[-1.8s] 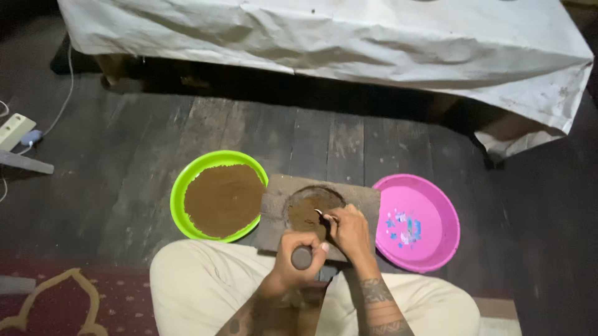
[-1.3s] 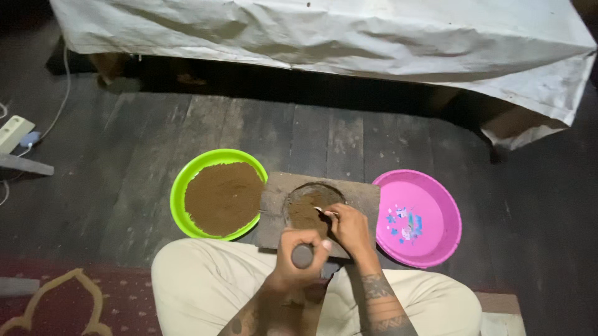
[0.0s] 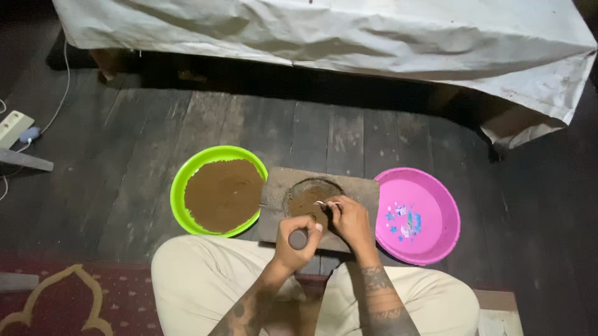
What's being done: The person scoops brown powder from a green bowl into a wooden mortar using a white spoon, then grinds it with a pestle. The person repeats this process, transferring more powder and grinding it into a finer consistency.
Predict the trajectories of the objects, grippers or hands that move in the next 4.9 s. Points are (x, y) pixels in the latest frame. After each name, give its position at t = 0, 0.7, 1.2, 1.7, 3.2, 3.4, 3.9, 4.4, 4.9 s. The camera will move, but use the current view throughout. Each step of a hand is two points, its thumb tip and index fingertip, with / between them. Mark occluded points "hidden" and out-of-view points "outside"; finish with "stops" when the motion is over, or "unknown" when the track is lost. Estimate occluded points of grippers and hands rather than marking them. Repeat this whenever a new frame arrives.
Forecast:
dark wooden pestle: (298, 240) (294, 246) (300, 243) (298, 242) (289, 231) (296, 244) (298, 247) (295, 236) (301, 235)
small silvery-white spoon: (323, 204) (321, 205) (320, 202) (320, 199) (329, 194) (320, 208) stops
left hand: (318, 225)/(309, 242) (318, 233)/(303, 247) (322, 228)/(311, 240) (321, 229)/(315, 241) (311, 214)/(305, 234) (322, 229)/(306, 246) (324, 230)/(308, 250) (321, 221)/(307, 240) (327, 221)/(309, 240)

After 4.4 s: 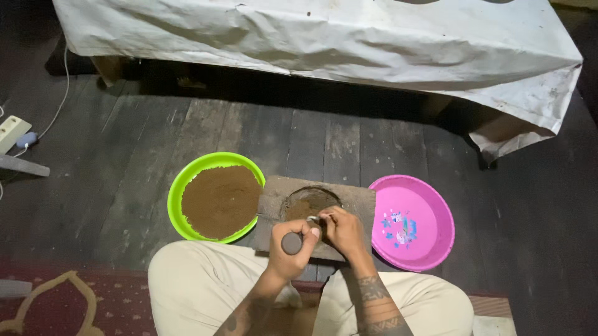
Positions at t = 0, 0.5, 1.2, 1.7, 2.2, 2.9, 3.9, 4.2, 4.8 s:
dark wooden pestle: (292, 244) (298, 243) (293, 245) (298, 249) (296, 246) (302, 254) (293, 242) (288, 244) (297, 255)
left hand: (317, 229)/(304, 248) (323, 229)/(305, 248) (316, 232)/(303, 248) (321, 238)/(312, 251) (318, 231)/(308, 249) (324, 240)/(309, 256) (313, 226)/(306, 245) (313, 229)/(302, 247) (322, 241)/(307, 258)

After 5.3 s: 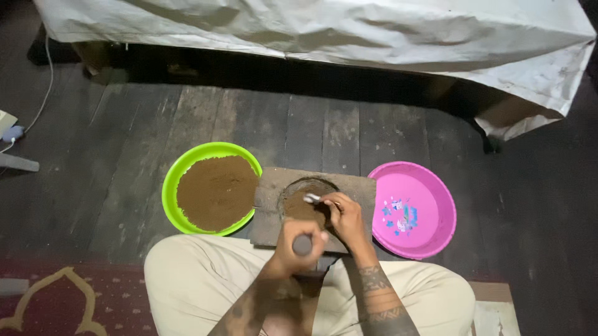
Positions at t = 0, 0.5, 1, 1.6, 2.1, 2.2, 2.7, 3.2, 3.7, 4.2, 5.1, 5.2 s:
dark wooden pestle: (302, 245) (292, 242) (296, 239) (293, 235) (301, 239) (306, 248) (290, 245) (260, 242) (270, 239) (267, 233) stops
small silvery-white spoon: (316, 199) (316, 199) (318, 201) (316, 199) (318, 201) (316, 205) (315, 207) (311, 206) (290, 198) (324, 211) (319, 199) (320, 194)
left hand: (326, 235)/(314, 249) (315, 226)/(305, 243) (319, 224)/(309, 241) (313, 217)/(307, 236) (323, 224)/(313, 240) (329, 237)/(315, 251) (314, 230)/(304, 247) (282, 226)/(280, 247) (291, 222)/(289, 239) (289, 220)/(285, 237) stops
right hand: (329, 200)/(321, 201) (328, 201)/(322, 201) (329, 199)/(321, 201) (323, 199)/(320, 201) (325, 201)/(320, 203) (322, 206)/(319, 207) (323, 205)/(320, 208) (320, 211)/(317, 212) (297, 192)/(291, 193) (327, 213)/(326, 217) (317, 196)/(315, 198) (325, 195)/(322, 196)

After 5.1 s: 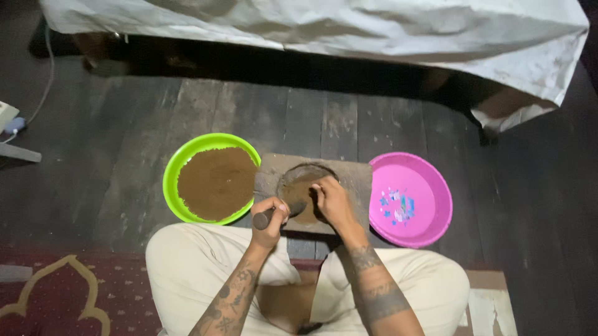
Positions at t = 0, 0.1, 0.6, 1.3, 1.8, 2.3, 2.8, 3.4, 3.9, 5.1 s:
dark wooden pestle: (264, 218) (264, 217) (282, 218) (274, 208) (282, 222) (296, 225) (276, 215) (288, 231) (284, 230) (293, 226)
left hand: (286, 205)/(283, 221) (285, 204)/(282, 221) (301, 199)/(296, 221) (292, 193)/(290, 213) (306, 204)/(298, 224) (315, 207)/(308, 228) (297, 199)/(292, 220) (313, 216)/(306, 232) (304, 212)/(299, 230) (313, 213)/(307, 226)

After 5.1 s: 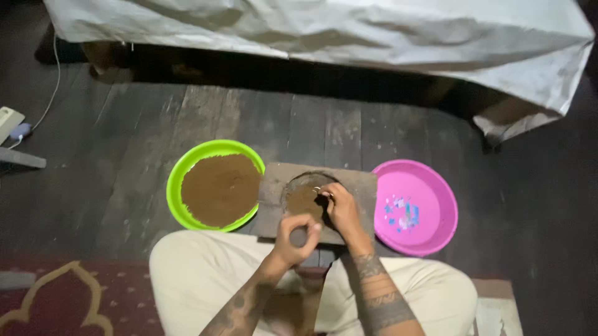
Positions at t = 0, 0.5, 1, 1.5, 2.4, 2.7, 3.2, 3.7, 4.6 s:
left hand: (319, 224)/(312, 238) (319, 221)/(313, 240) (315, 222)/(311, 241) (314, 218)/(301, 237) (319, 218)/(312, 236) (314, 213)/(308, 235) (319, 216)/(312, 233) (313, 211)/(309, 231) (321, 218)/(309, 236)
right hand: (327, 191)/(319, 193) (327, 196)/(320, 197) (325, 196)/(318, 199) (327, 205)/(317, 201) (328, 191)/(321, 193) (328, 198)/(320, 201) (331, 196)/(322, 199) (329, 193)/(326, 196) (326, 195)/(319, 195)

